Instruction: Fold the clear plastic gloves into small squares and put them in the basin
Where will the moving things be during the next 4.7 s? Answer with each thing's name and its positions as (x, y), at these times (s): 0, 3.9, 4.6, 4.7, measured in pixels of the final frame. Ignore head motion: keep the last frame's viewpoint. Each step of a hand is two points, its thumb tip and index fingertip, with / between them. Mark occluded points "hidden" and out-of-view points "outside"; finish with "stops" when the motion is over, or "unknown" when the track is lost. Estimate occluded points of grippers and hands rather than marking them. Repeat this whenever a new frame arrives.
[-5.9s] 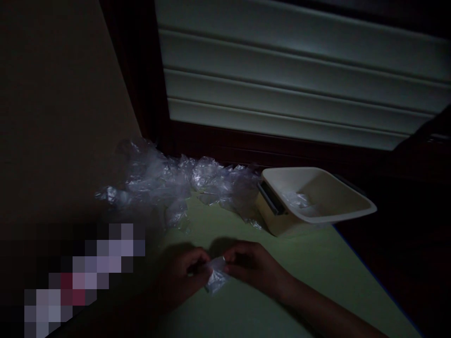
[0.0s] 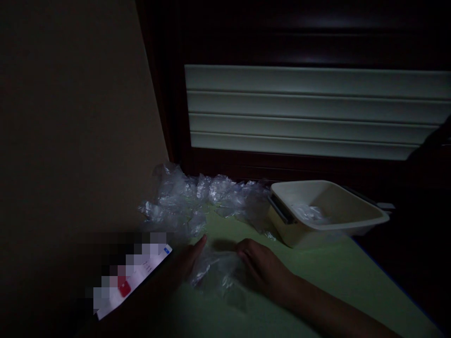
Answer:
clear plastic glove: (218, 272) (249, 286) (247, 294) (245, 294)
right hand: (238, 253)/(238, 258) (250, 223)/(249, 215) (234, 247)/(226, 227) (231, 266)/(226, 240)

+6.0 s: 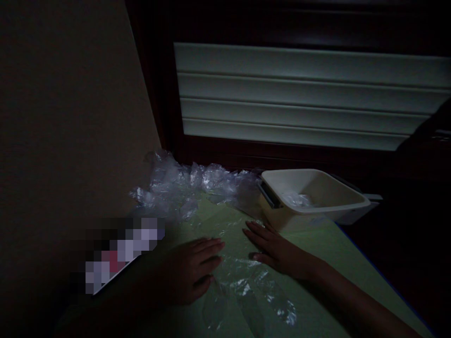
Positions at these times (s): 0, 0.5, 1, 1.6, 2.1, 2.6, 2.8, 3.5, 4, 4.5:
clear plastic glove: (236, 268) (233, 259) (235, 264) (231, 270) (233, 269) (235, 267) (234, 265) (239, 268) stops
left hand: (210, 276)/(223, 262) (214, 281)/(225, 283) (221, 273)/(220, 280) (223, 272)/(209, 284) (224, 270)/(210, 284) (219, 271)/(222, 272) (228, 286)/(217, 292) (228, 296)/(221, 300) (227, 306)/(228, 301) (227, 307)/(227, 301)
right hand: (252, 257)/(242, 230) (247, 286)/(240, 285) (239, 304)/(222, 269) outside/(223, 284) (240, 283)/(233, 274) (255, 271)/(244, 262) (244, 278)/(238, 286) (261, 283)/(246, 286) (255, 297)/(242, 300) (247, 296)/(243, 304)

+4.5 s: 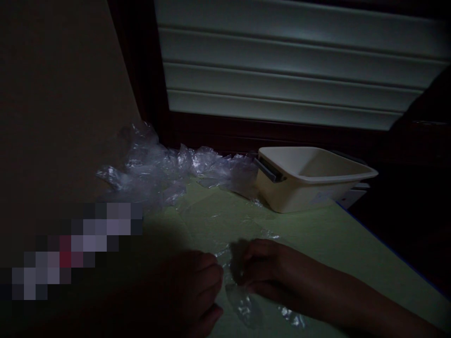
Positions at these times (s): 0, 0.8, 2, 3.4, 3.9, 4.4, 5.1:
clear plastic glove: (234, 255) (231, 251) (233, 251) (233, 251) (232, 247) (231, 244) (229, 243)
left hand: (220, 306)/(221, 297) (224, 320)/(233, 293) (223, 286)/(218, 283) (226, 301)/(222, 296) (225, 299)/(223, 295) (225, 300)/(221, 301) (225, 301)/(224, 295)
right hand: (246, 287)/(241, 299) (240, 258)/(228, 245) (247, 257)/(231, 258) (247, 291)/(248, 306) (248, 256)/(245, 263) (248, 298)/(245, 307) (244, 268)/(233, 269)

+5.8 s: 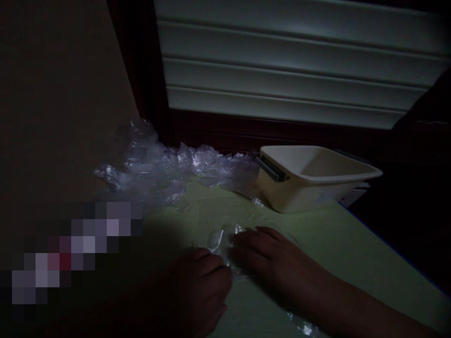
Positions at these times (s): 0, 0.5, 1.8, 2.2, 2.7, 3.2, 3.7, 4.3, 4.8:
left hand: (230, 301)/(229, 297) (229, 306)/(228, 300) (240, 301)/(241, 283) (232, 297)/(239, 290) (229, 300)/(237, 293) (231, 303)/(233, 295) (231, 299)/(233, 292) (225, 277)/(226, 281) (224, 267)/(215, 279)
right hand: (243, 260)/(229, 255) (248, 258)/(236, 255) (277, 274)/(255, 283) (268, 273)/(253, 282) (254, 272)/(259, 288) (246, 255)/(250, 251) (243, 263)/(236, 270) (243, 267)/(232, 268) (261, 248)/(245, 258)

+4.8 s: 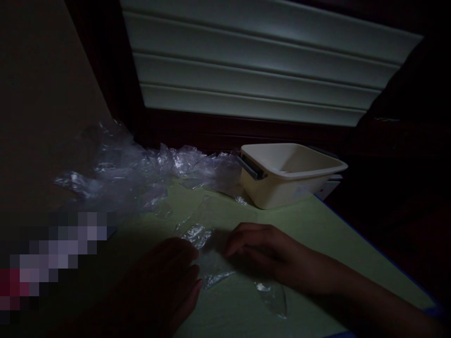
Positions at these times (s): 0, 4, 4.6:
clear plastic glove: (211, 244) (223, 243) (227, 250)
left hand: (202, 274)/(196, 287) (199, 234)/(198, 245) (207, 253)/(204, 255)
right hand: (240, 250)/(224, 262) (256, 252)/(247, 256) (264, 249)/(240, 246)

